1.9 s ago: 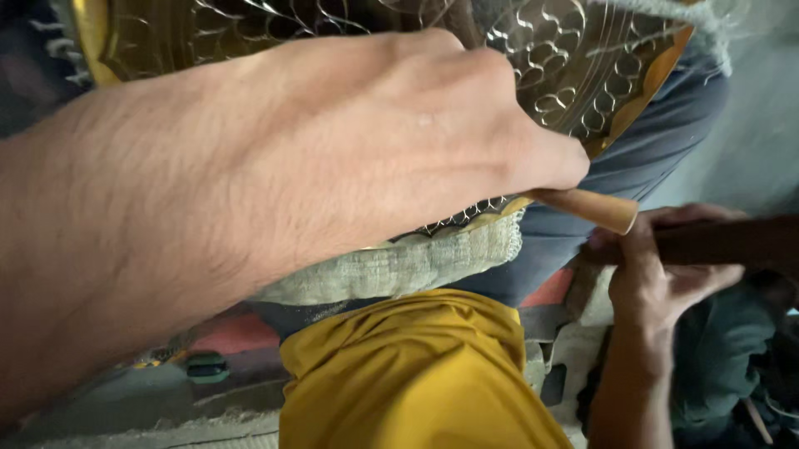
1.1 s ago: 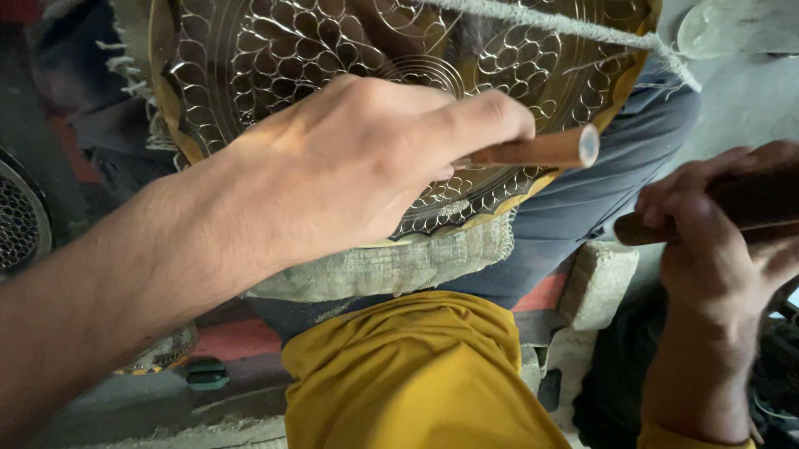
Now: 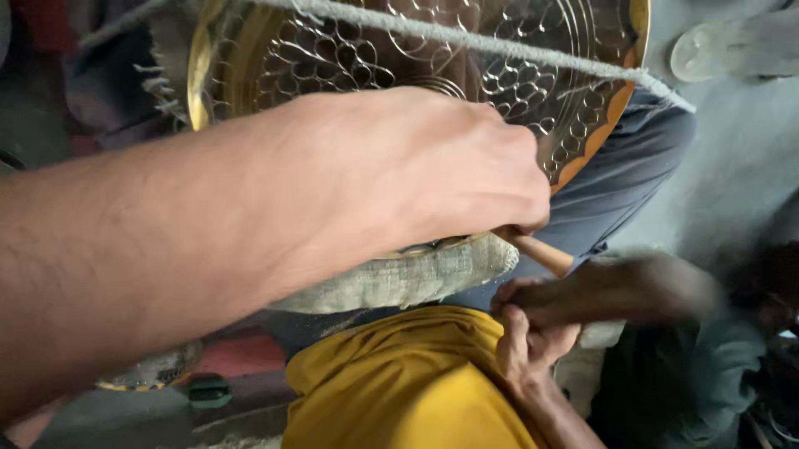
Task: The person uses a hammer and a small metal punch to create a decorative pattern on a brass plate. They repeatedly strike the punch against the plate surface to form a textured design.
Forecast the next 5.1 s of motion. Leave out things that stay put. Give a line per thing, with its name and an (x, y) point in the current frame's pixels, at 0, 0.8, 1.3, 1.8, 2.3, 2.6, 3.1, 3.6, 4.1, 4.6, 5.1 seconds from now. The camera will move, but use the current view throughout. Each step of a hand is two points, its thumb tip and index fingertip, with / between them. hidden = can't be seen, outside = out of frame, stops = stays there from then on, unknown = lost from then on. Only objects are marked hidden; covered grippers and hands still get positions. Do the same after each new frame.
small punch with wooden handle: (531, 247) (548, 262) (506, 186) (486, 213) (449, 205) (434, 203) (335, 212) (403, 219) (441, 243) (403, 297) (414, 233)
dark wooden hammer stick: (612, 292) (599, 275) (651, 195) (608, 231) (564, 180) (686, 138) (431, 126) (510, 115) (657, 168) (495, 281) (626, 231)
left hand: (465, 206)/(513, 204) (482, 221)/(509, 218) (418, 173)/(495, 164) (393, 192)/(470, 184) (369, 212)/(443, 187) (382, 212)/(417, 190) (357, 216)/(331, 207) (395, 234)/(394, 203) (410, 257)/(427, 238) (361, 291)/(413, 281) (347, 249)/(392, 232)
right hand: (525, 302)/(524, 297) (511, 290)/(540, 256) (574, 215)/(587, 219) (557, 215)/(584, 218) (586, 192)/(605, 192) (596, 169)/(611, 169) (568, 133)/(581, 116) (547, 194)/(553, 167) (584, 205)/(603, 191) (505, 276)/(520, 275) (538, 258)/(547, 263)

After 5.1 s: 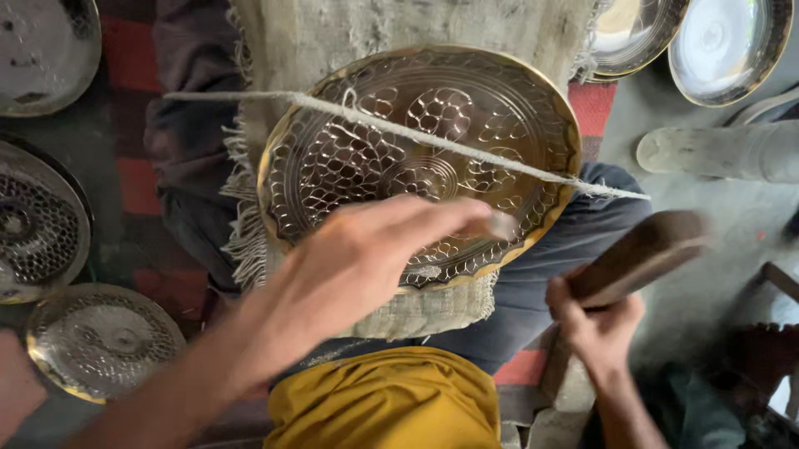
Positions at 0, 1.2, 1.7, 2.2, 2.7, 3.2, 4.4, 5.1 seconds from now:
small punch with wooden handle: (481, 227) (408, 277) (170, 197) (194, 237) (415, 250) (430, 267) (438, 292) (363, 275)
dark wooden hammer stick: (630, 262) (549, 224) (669, 191) (662, 206) (643, 244) (559, 247) (639, 276) (459, 227)
patterned brass plate with scalloped rim: (421, 172) (421, 172) (407, 186) (406, 197) (388, 223) stops
left hand: (421, 238)/(467, 222) (383, 253)/(382, 231) (289, 164)/(183, 131) (309, 202)/(269, 183) (399, 264)/(412, 229) (391, 269)/(422, 246) (387, 292)/(429, 276) (368, 281)/(356, 264)
right hand: (555, 281)/(563, 286) (608, 240)/(640, 207) (534, 246)/(544, 245) (523, 261)/(540, 261) (550, 299)/(570, 273) (572, 255)/(596, 253) (560, 278)/(575, 289) (541, 248)/(563, 233)

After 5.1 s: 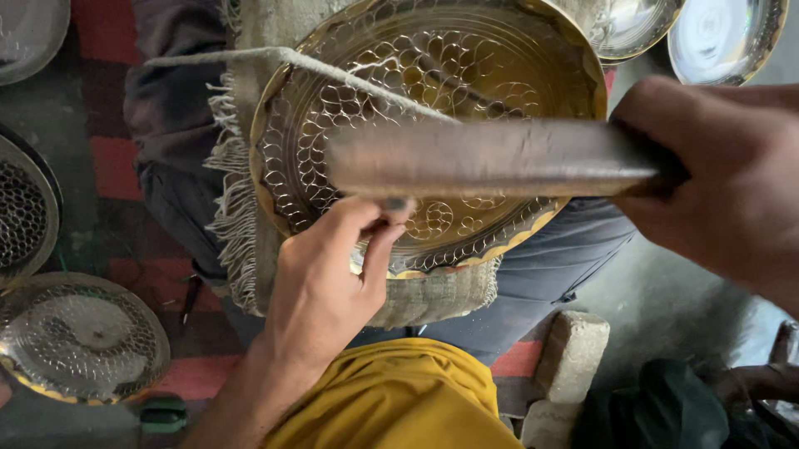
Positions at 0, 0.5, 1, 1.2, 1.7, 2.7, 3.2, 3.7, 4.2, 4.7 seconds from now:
small punch with wooden handle: (395, 210) (425, 200) (469, 214) (500, 232) (493, 279) (454, 193) (386, 196) (407, 185) (486, 205) (505, 275)
dark wooden hammer stick: (499, 158) (690, 95) (582, 208) (618, 241) (544, 324) (560, 178) (497, 81) (623, 19) (589, 204) (544, 297)
left hand: (399, 219)/(388, 194) (413, 226)/(418, 190) (415, 226)/(466, 201) (425, 231)/(478, 217) (447, 251)/(454, 256) (426, 227)/(457, 180) (402, 220)/(385, 180) (410, 213)/(404, 170) (413, 222)/(486, 192) (426, 251)/(482, 258)
right hand: (599, 175)/(631, 152) (594, 202)/(618, 166) (615, 221)/(641, 217) (584, 253)/(612, 260) (514, 302)/(517, 318) (625, 201)/(668, 181) (647, 153)/(664, 75) (668, 144)/(724, 75) (606, 236)/(634, 226) (523, 300)/(534, 304)

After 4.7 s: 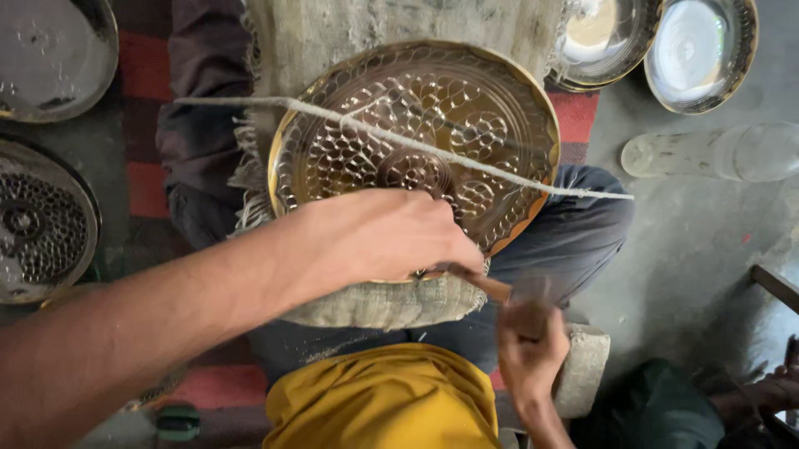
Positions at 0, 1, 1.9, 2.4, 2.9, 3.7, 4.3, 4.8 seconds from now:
small punch with wooden handle: (484, 283) (463, 231) (377, 232) (391, 221) (421, 219) (483, 278) (413, 227) (421, 232)
dark wooden hammer stick: (531, 306) (643, 188) (452, 168) (482, 103) (539, 132) (549, 308) (668, 213) (552, 135)
left hand: (420, 265)/(466, 270) (405, 250)/(452, 221) (396, 247)/(380, 221) (400, 240)/(391, 208) (406, 243)/(411, 209) (408, 261)/(472, 264) (410, 238)/(414, 197) (410, 257)/(415, 223)
right hand: (512, 308)/(522, 312) (567, 237)/(587, 242) (567, 179)/(570, 158) (564, 176)/(569, 106) (576, 194)/(604, 161) (522, 304)/(539, 315) (571, 266)/(585, 252) (589, 206)/(606, 158)

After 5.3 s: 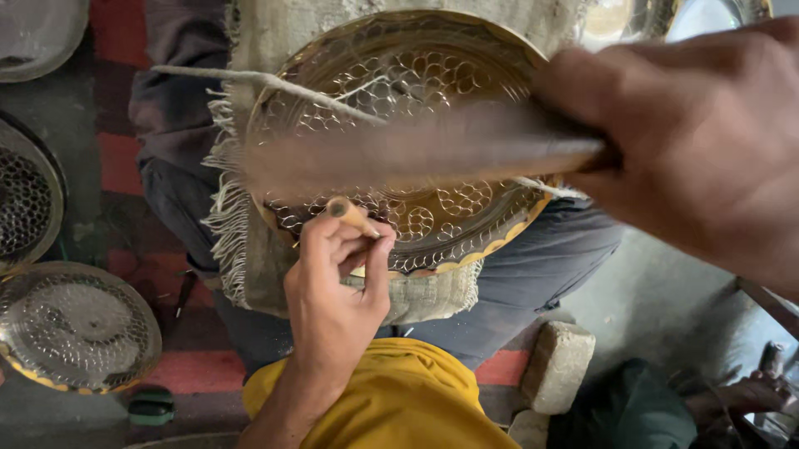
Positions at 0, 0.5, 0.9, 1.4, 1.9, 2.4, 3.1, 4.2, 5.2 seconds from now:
small punch with wooden handle: (355, 218) (355, 225) (394, 222) (466, 229) (487, 282) (198, 158) (299, 190) (359, 209) (359, 221)
dark wooden hammer stick: (431, 150) (412, 141) (459, 175) (632, 195) (563, 304) (674, 158) (688, 84) (441, 153) (398, 162)
patterned brass plate with scalloped rim: (409, 112) (409, 112) (409, 112) (409, 112) (409, 112) (408, 162) (410, 113) stops
left hand: (384, 239)/(357, 211) (390, 236)/(360, 217) (400, 237)/(392, 207) (413, 242)/(458, 219) (416, 255)/(475, 263) (307, 122)/(269, 95) (340, 203)/(330, 170) (365, 233)/(355, 196) (375, 233)/(361, 218)
right hand: (546, 152)/(556, 116) (544, 157)/(534, 91) (560, 170)/(594, 140) (576, 244)/(603, 227) (532, 287)/(539, 305) (533, 218)/(553, 212) (584, 168)/(601, 159) (553, 156)/(567, 114) (546, 184)/(559, 129)

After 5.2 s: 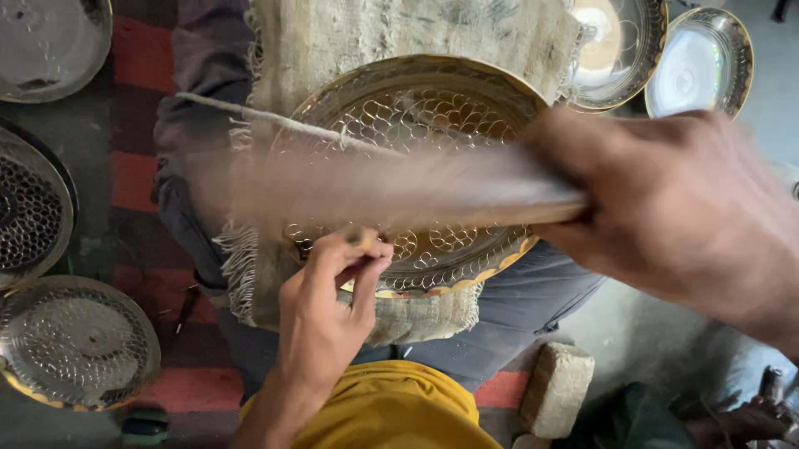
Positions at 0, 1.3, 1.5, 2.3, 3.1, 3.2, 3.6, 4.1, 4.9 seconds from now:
small punch with wooden handle: (366, 243) (402, 229) (360, 244) (334, 235) (334, 248) (350, 240) (438, 239) (474, 304) (368, 244)
dark wooden hammer stick: (406, 187) (639, 262) (691, 177) (367, 150) (400, 196) (374, 159) (630, 173) (551, 327) (502, 155)
left hand: (380, 256)/(368, 241) (400, 248)/(416, 217) (370, 252)/(357, 216) (362, 259)/(337, 233) (372, 255)/(343, 240) (375, 255)/(354, 234) (399, 266)/(435, 224) (397, 281)/(460, 284) (380, 267)/(365, 226)
right hand: (549, 214)/(562, 161) (543, 301)/(553, 296) (578, 259)/(587, 236) (530, 173)/(515, 110) (541, 184)/(535, 134) (559, 190)/(558, 140) (590, 242)/(625, 208) (519, 327)/(537, 333) (591, 213)/(610, 154)

